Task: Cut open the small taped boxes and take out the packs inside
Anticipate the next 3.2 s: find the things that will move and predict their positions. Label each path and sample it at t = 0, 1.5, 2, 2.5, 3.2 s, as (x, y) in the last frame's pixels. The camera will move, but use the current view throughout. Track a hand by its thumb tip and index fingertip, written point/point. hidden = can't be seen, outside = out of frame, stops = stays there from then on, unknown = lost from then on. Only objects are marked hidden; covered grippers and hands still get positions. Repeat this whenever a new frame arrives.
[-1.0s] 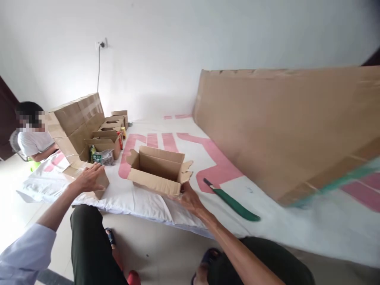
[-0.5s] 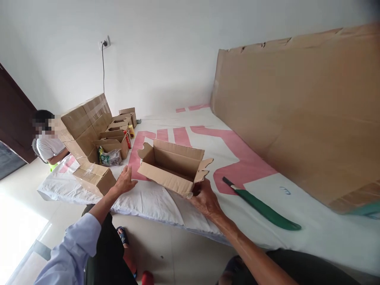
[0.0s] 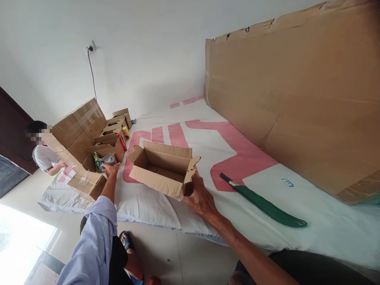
open empty cardboard box: (163, 169) (163, 172) (161, 168) (166, 163) (118, 147)
clear and green plastic packet: (105, 161) hidden hidden (117, 143) hidden

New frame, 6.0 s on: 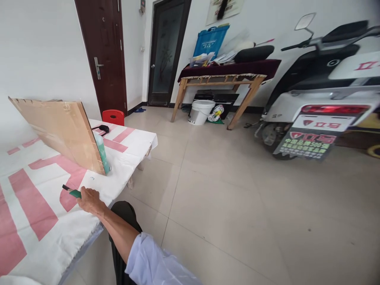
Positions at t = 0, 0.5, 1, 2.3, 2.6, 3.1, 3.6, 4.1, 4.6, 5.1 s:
green utility knife: (74, 193) (64, 197) (52, 223) (40, 245) (39, 246) (41, 245) (36, 249) (39, 246) (42, 245) (38, 250)
right hand: (77, 200)/(81, 195) (64, 209)/(69, 202) (50, 228)/(60, 228) (46, 253)/(53, 250) (45, 255)/(51, 251) (46, 254)/(53, 250) (42, 257)/(49, 254) (44, 254)/(51, 254) (48, 253)/(54, 250) (45, 256)/(52, 255)

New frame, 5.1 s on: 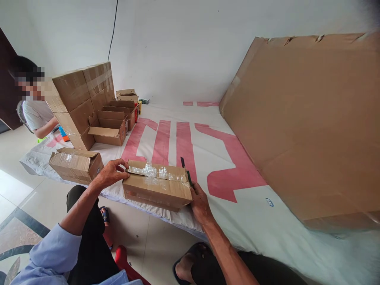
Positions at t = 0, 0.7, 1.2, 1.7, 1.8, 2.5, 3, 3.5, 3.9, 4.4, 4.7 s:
green utility knife: (188, 176) (196, 175) (194, 169) (197, 166) (197, 170) (195, 174) (197, 175) (196, 176) (168, 177) (163, 171) (160, 167)
small taped cardboard box: (157, 184) (155, 182) (152, 174) (153, 173) (156, 176) (156, 180) (157, 182) (154, 187) (152, 191) (150, 192) (148, 191)
left hand: (127, 176)/(127, 171) (125, 168)/(124, 169) (131, 163)/(131, 163) (128, 165)/(129, 167) (131, 167)/(129, 168) (129, 170)/(131, 170) (134, 174)/(130, 172) (137, 184)/(132, 179) (136, 186)/(134, 179) (137, 186)/(138, 180) (136, 183)/(139, 178)
right hand: (186, 183)/(182, 185) (185, 184)/(187, 181) (184, 180)/(187, 175) (186, 177)/(190, 172) (187, 179)/(189, 175) (184, 182)/(184, 177) (187, 183)/(190, 183) (189, 183)/(189, 181) (167, 181)/(167, 183) (164, 175)/(169, 179) (164, 171)/(172, 175)

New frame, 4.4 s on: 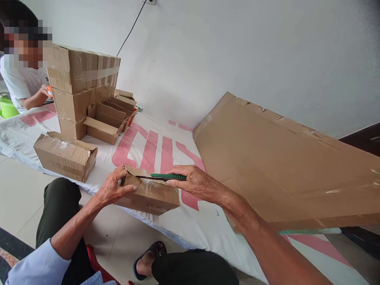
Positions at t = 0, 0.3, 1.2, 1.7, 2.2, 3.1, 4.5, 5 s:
green utility knife: (164, 177) (163, 172) (165, 175) (208, 187) (193, 203) hidden (208, 210) (208, 210)
small taped cardboard box: (148, 194) (148, 193) (152, 193) (154, 190) (155, 190) (148, 190) (151, 194) (164, 197)
white Super Meal pack: hidden hidden hidden hidden hidden (145, 181) (172, 162) (168, 166)
left hand: (137, 187)/(137, 181) (138, 184)/(139, 179) (135, 180)/(133, 184) (135, 180)/(129, 183) (130, 179)/(135, 184) (127, 192)/(135, 158) (131, 198)/(132, 158) (157, 157)/(151, 155)
right hand: (167, 180)/(167, 185) (167, 177)/(173, 182) (166, 179)/(177, 185) (204, 191)/(202, 193) (191, 207)/(191, 202) (162, 200)/(167, 171) (190, 163)/(190, 174) (184, 159)/(181, 163)

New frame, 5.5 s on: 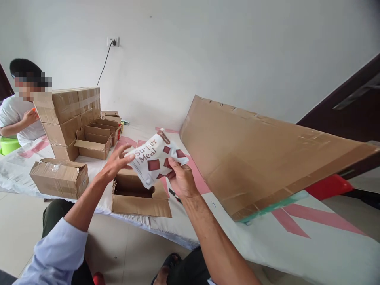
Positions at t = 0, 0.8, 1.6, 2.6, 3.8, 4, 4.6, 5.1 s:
small taped cardboard box: (140, 196) (140, 196) (140, 196) (142, 196) (92, 140) (92, 140) (93, 118) (73, 128)
white Super Meal pack: (157, 158) (138, 153) (137, 154) (161, 155) (132, 168) (125, 168) (124, 168) (112, 165)
left hand: (138, 156)/(137, 146) (134, 157)/(130, 151) (131, 158)/(128, 153) (136, 182)/(134, 174) (75, 152)/(76, 153) (75, 151)/(77, 152) (74, 137)/(72, 138) (61, 150)/(56, 150)
right hand: (166, 156)/(163, 154) (145, 158)/(146, 159) (144, 159)/(147, 161) (165, 160)/(164, 157) (133, 176)/(135, 173) (128, 174)/(129, 171) (127, 174)/(127, 171) (115, 171)/(117, 171)

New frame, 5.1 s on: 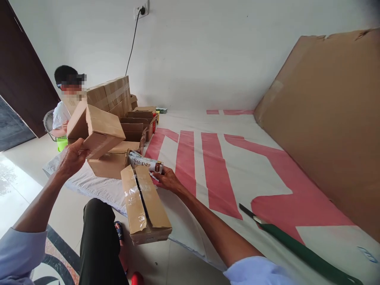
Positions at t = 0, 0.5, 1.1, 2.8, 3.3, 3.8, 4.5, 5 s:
small taped cardboard box: (95, 129) (77, 130) (48, 181) (60, 151) (102, 126) (128, 139) (131, 138) (126, 146)
white Super Meal pack: (145, 164) (146, 166) (147, 169) (131, 148) (141, 141) hidden hidden hidden
left hand: (88, 152)/(84, 153) (66, 152)/(60, 153) (52, 185)/(55, 181) (58, 175)/(63, 175) (95, 146)/(98, 151) (119, 146)/(124, 147) (130, 147)/(130, 140) (103, 164)/(99, 165)

